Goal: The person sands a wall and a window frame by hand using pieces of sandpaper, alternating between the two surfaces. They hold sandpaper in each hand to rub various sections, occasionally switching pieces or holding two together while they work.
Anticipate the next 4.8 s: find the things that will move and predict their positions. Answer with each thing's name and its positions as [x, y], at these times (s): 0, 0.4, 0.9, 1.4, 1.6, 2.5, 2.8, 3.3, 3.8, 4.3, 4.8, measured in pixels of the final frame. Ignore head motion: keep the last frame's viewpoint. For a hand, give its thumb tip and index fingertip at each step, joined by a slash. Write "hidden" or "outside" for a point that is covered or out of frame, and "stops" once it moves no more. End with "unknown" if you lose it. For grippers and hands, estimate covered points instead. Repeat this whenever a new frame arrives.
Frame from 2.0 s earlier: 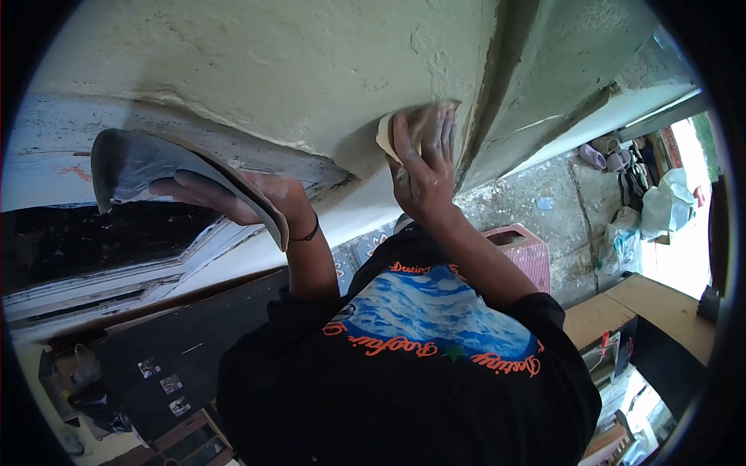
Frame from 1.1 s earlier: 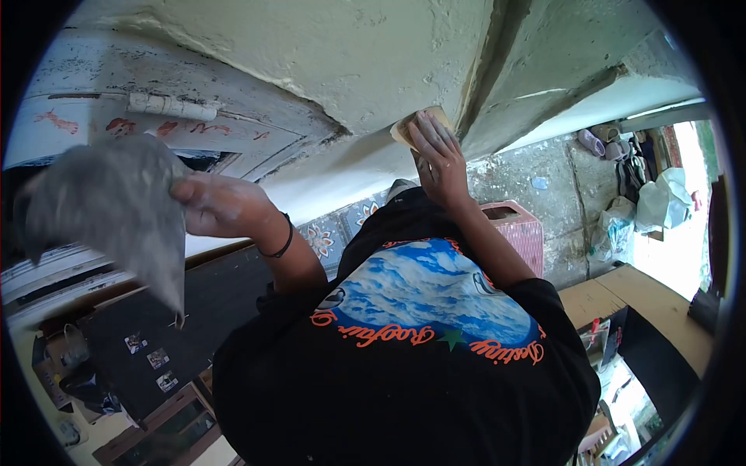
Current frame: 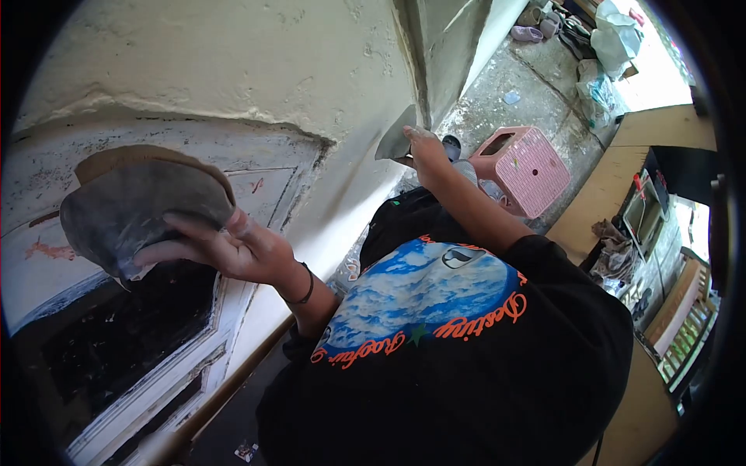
large gray sandpaper sheets: [142, 210] [120, 219] [106, 232] [103, 245] [99, 240] [100, 243] [101, 243] [101, 238] [102, 232] [104, 236] [106, 242]
small tan-backed sandpaper piece: [397, 136] [386, 117] [378, 116] [400, 127] [388, 121] [386, 122] [390, 120] [388, 128] [404, 112] [401, 108] [390, 105]
left hand: [229, 221]/[157, 217] [206, 202]/[138, 217] [190, 191]/[130, 223] [187, 194]/[126, 245] [188, 189]/[127, 249] [188, 187]/[127, 243] [182, 187]/[127, 235] unknown
right hand: [404, 126]/[396, 129] [397, 110]/[389, 108] [385, 106]/[378, 105] [411, 119]/[409, 117] [395, 117]/[395, 113] [395, 114]/[395, 109] [396, 110]/[399, 111] [395, 114]/[396, 115] [406, 99]/[406, 101] [401, 90]/[403, 91] [393, 96]/[392, 79]

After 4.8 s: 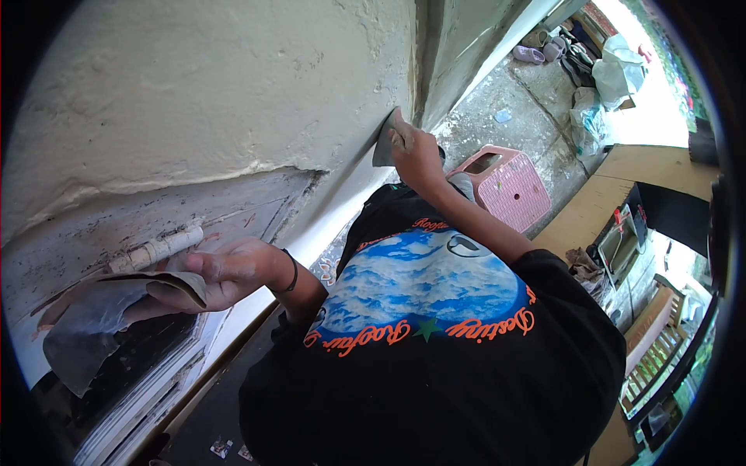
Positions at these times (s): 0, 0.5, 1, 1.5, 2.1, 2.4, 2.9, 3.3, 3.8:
large gray sandpaper sheets: [111, 311] [118, 298] [127, 286] [129, 283] [134, 279] [135, 276] stops
small tan-backed sandpaper piece: [388, 139] [408, 96] [351, 94] [335, 118] [308, 122] [301, 122] [304, 136] [301, 148] [298, 141]
left hand: [192, 260]/[132, 310] [192, 262]/[136, 283] [191, 258]/[141, 280] stops
right hand: [393, 131]/[394, 110] [410, 125]/[413, 86] [334, 143]/[314, 115] [327, 157]/[296, 136] [294, 169]/[260, 160] [282, 174]/[248, 163] [296, 191]/[267, 181] [291, 175]/[294, 171] [292, 170]/[292, 166]

